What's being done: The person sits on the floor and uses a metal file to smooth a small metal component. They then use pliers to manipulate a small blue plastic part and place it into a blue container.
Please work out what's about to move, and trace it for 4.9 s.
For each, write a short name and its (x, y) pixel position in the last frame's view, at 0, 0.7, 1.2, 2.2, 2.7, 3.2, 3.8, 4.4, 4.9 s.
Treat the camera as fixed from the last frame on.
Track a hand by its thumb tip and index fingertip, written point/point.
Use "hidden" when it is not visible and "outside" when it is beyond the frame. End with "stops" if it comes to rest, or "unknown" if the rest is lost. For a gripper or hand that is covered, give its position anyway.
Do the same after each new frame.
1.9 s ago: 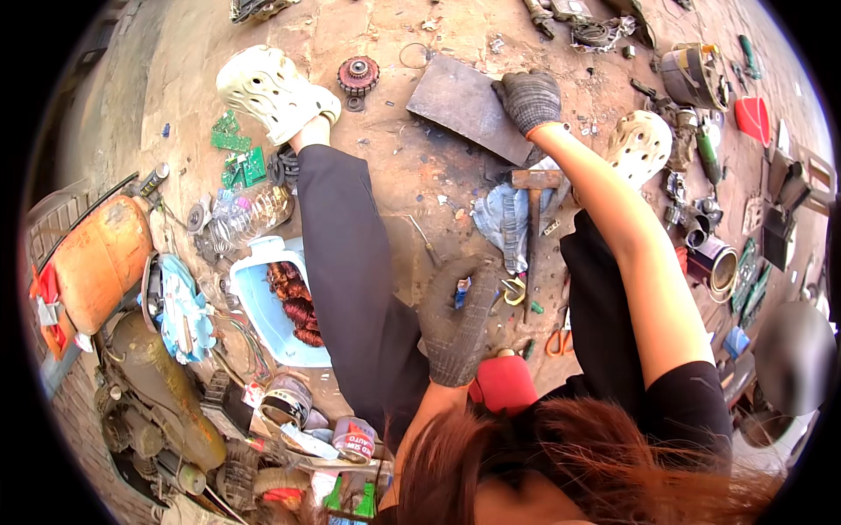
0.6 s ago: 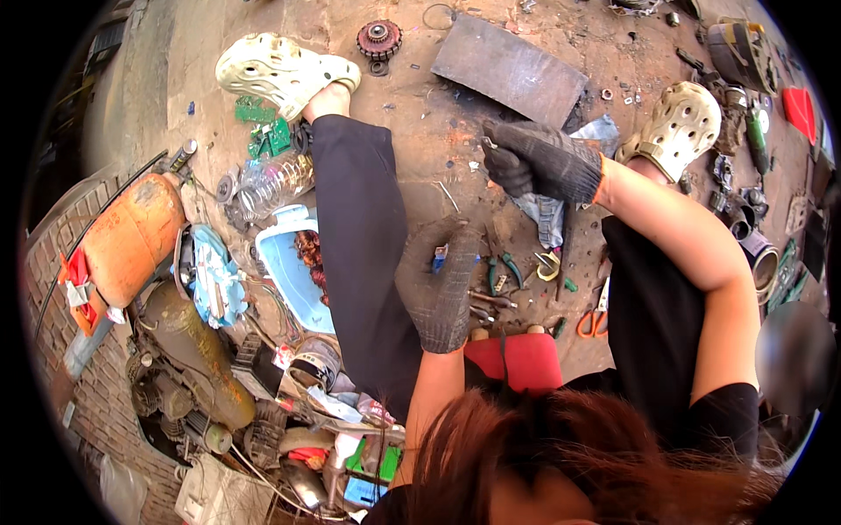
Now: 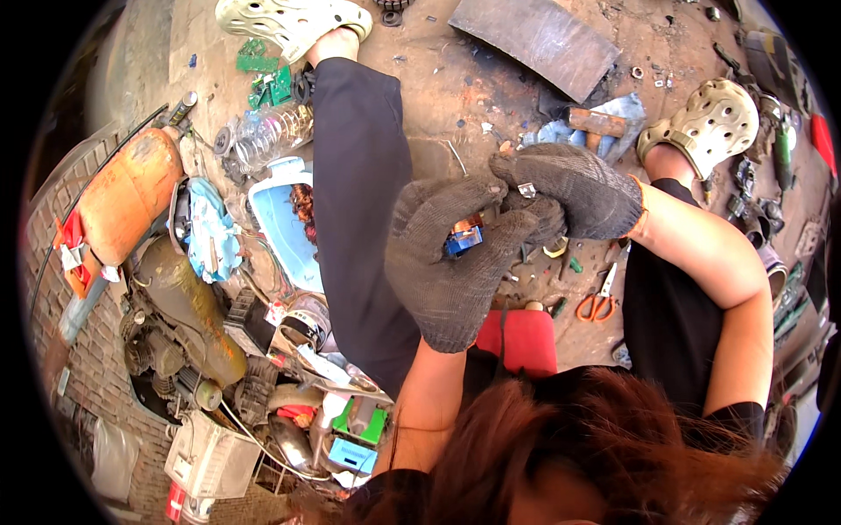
small silver metal contact piece: (527, 190) (542, 209) (525, 192) (490, 197) outside outside outside outside (460, 490)
small blue plastic part: (463, 238) (466, 220) (457, 214) (457, 236) outside outside outside outside outside
left hand: (522, 219)/(490, 191) (516, 210)/(498, 191) (500, 193)/(484, 185) (443, 198)/(434, 182) outside outside outside outside (458, 488)/(454, 495)
right hand: (507, 199)/(496, 203) (516, 184)/(513, 219) (504, 169)/(562, 214) (517, 211)/(485, 206) outside outside outside outside (469, 499)/(455, 480)

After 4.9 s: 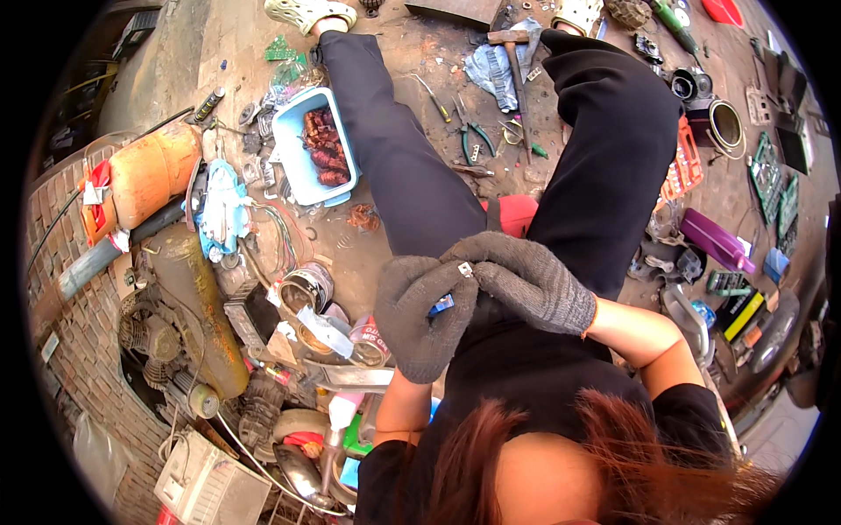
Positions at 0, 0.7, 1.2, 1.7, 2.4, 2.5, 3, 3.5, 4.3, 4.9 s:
small silver metal contact piece: (465, 269) (459, 282) hidden hidden hidden hidden hidden (524, 135) (537, 153) (529, 131)
small blue plastic part: (442, 306) (421, 342) (422, 196) (450, 151) (434, 83) (434, 83) (434, 83) (434, 83) hidden hidden
flat gray rectangular sharpening slab: hidden hidden hidden hidden (497, 129) (495, 115) (483, 142) (466, 150) (418, 129) (416, 127)
left hand: (466, 284)/(458, 270) (460, 305)/(445, 293) (410, 182)/(423, 177) (436, 148)/(435, 148) (478, 95)/(472, 97) (488, 106)/(485, 97) (446, 133)/(459, 112) (421, 145)/(430, 129) (444, 188)/(456, 160) (442, 173)/(455, 149)
right hand: (480, 272)/(456, 256) (474, 279)/(458, 272) (514, 169)/(528, 166) (509, 165)/(527, 167) (492, 145)/(510, 146) (481, 135)/(495, 132) (509, 141)/(491, 137) (533, 147)/(522, 132) (543, 171)/(529, 153) (538, 137)/(527, 125)

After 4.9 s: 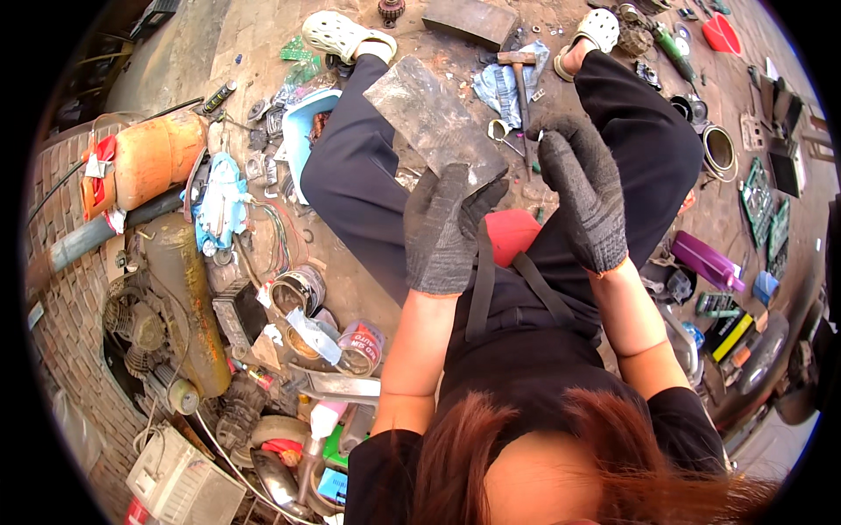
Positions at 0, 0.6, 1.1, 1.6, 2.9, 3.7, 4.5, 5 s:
small silver metal contact piece: (540, 135) hidden hidden hidden hidden (475, 129) hidden hidden
flat gray rectangular sharpening slab: (435, 125) (455, 102) (464, 105) (457, 110) (419, 94) (420, 102) (408, 102) (415, 102)
left hand: (457, 169)/(469, 149) (489, 174)/(485, 155) (485, 151)/(483, 137) (476, 150)/(473, 136) (462, 135)/(464, 122) (463, 139)/(476, 136) (451, 137)/(465, 138) (459, 137)/(467, 125)
right hand: (549, 140)/(538, 130) (509, 150)/(522, 145) (507, 142)/(523, 138) (497, 150)/(512, 146) (480, 121)/(500, 116) (483, 139)/(500, 133) (475, 137)/(493, 132) (484, 127)/(500, 125)

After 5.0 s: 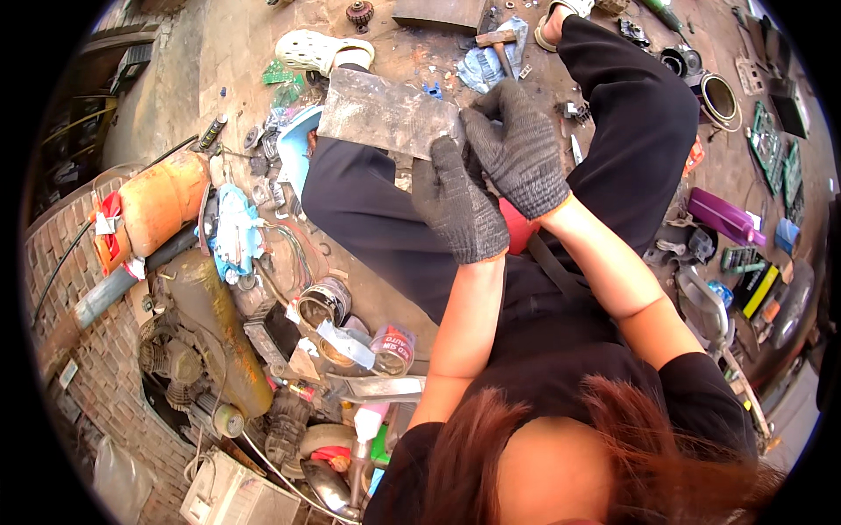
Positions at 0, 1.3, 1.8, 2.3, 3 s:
small silver metal contact piece: hidden (507, 212) (541, 222) (541, 223) (487, 174)
flat gray rectangular sharpening slab: (392, 115) (381, 107) (400, 76) (401, 81) (392, 89)
left hand: (442, 143)/(448, 128) (443, 170)/(422, 144) (443, 134)/(428, 110) (446, 141)/(434, 110) (423, 137)/(418, 118)
right hand: (465, 126)/(482, 121) (506, 188)/(502, 217) (508, 198)/(518, 232) (500, 201)/(523, 235) (525, 164)/(484, 178)

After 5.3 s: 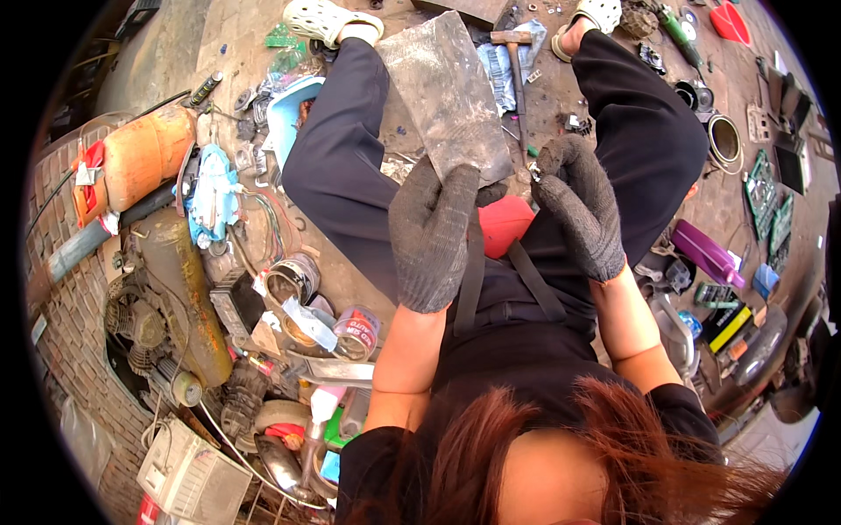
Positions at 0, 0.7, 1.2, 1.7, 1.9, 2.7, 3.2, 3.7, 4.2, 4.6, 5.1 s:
small silver metal contact piece: (535, 171) (516, 166) (501, 165) (490, 171) (500, 165) (497, 164) (493, 147) (489, 139) (488, 133) (524, 110) (513, 191)
flat gray rectangular sharpening slab: (444, 100) (486, 111) (465, 97) (453, 94) (460, 95) (468, 92) (458, 84) (448, 88) (449, 86) (414, 90) (429, 70)
left hand: (464, 174)/(468, 152) (483, 192)/(480, 168) (473, 176)/(465, 154) (465, 168)/(457, 145) (471, 172)/(462, 147) (473, 162)/(466, 141) (464, 156)/(457, 138) (456, 159)/(451, 143) (454, 160)/(447, 141) (442, 155)/(436, 142) (444, 137)/(430, 117)
right hand: (544, 179)/(538, 163) (526, 192)/(534, 173) (515, 184)/(521, 169) (515, 170)/(528, 158) (519, 173)/(523, 163) (515, 173)/(526, 164) (510, 162)/(517, 140) (498, 165)/(513, 150) (497, 164)/(506, 146) (523, 136)/(526, 117) (517, 186)/(504, 190)

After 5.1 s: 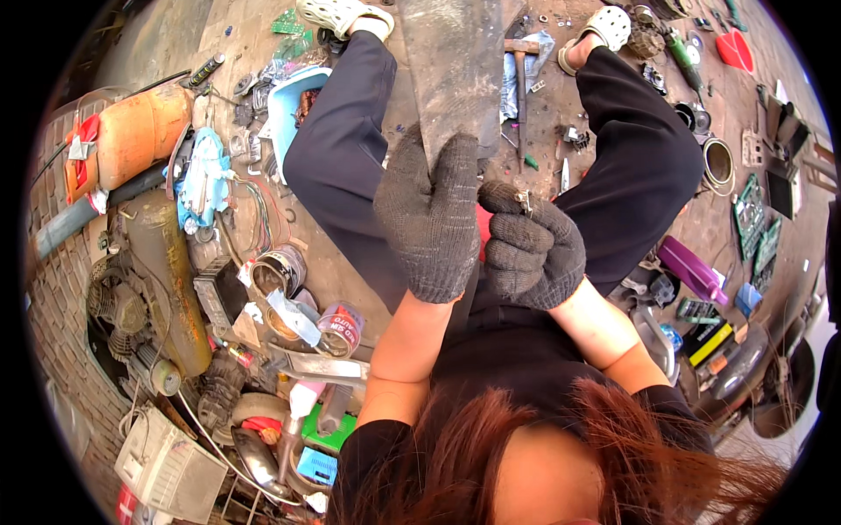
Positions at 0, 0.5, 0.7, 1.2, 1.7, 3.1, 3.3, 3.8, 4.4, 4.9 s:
small silver metal contact piece: (523, 199) (484, 221) (488, 227) (484, 215) (490, 213) (507, 179) (518, 171) (495, 157) hidden hidden
flat gray rectangular sharpening slab: (453, 72) (472, 70) (476, 72) (465, 66) (444, 64) (468, 125) (479, 132) (479, 132) (479, 132) hidden
left hand: (463, 141)/(449, 119) (466, 133)/(448, 111) (466, 132)/(451, 111) (464, 120)/(445, 97) (452, 113)/(435, 92) (471, 146)/(454, 120) (483, 167)/(475, 155) (489, 162)/(497, 148) (326, 83)/(323, 74) (311, 75)/(327, 71)
right hand: (526, 195)/(515, 198) (493, 233)/(494, 212) (489, 241)/(489, 219) (484, 228)/(480, 206) (504, 213)/(492, 225) (522, 181)/(509, 194) (527, 177)/(510, 181) (511, 169)/(494, 170) (355, 25)/(357, 30) (330, 43)/(338, 37)

